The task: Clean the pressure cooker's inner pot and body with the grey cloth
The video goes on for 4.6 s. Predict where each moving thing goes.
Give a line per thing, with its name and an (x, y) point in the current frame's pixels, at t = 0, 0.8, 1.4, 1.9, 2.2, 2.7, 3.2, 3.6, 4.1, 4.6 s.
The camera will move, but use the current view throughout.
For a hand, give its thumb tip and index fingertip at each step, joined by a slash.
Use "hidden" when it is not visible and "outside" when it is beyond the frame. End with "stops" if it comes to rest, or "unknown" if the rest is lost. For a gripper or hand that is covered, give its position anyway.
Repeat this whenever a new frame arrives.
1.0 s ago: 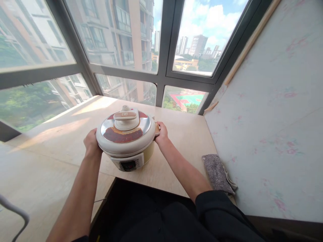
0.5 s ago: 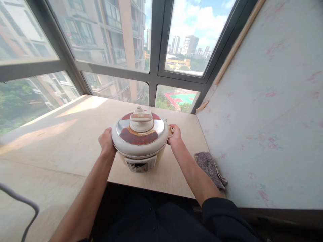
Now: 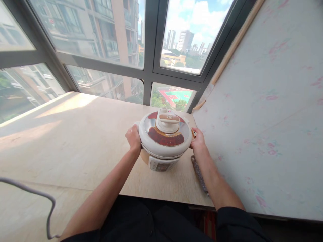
white and gold pressure cooker: (165, 139) (171, 141) (192, 145) (194, 141) stops
left hand: (135, 125)/(136, 132) (142, 127)/(143, 132) (161, 130)/(163, 138) (165, 126)/(169, 132) (166, 126)/(168, 132) (166, 126)/(168, 132) (166, 127)/(168, 134) (166, 127)/(168, 133) (166, 127)/(168, 134) (166, 131)/(167, 137)
right hand: (190, 127)/(191, 128) (196, 129)/(198, 130) unknown

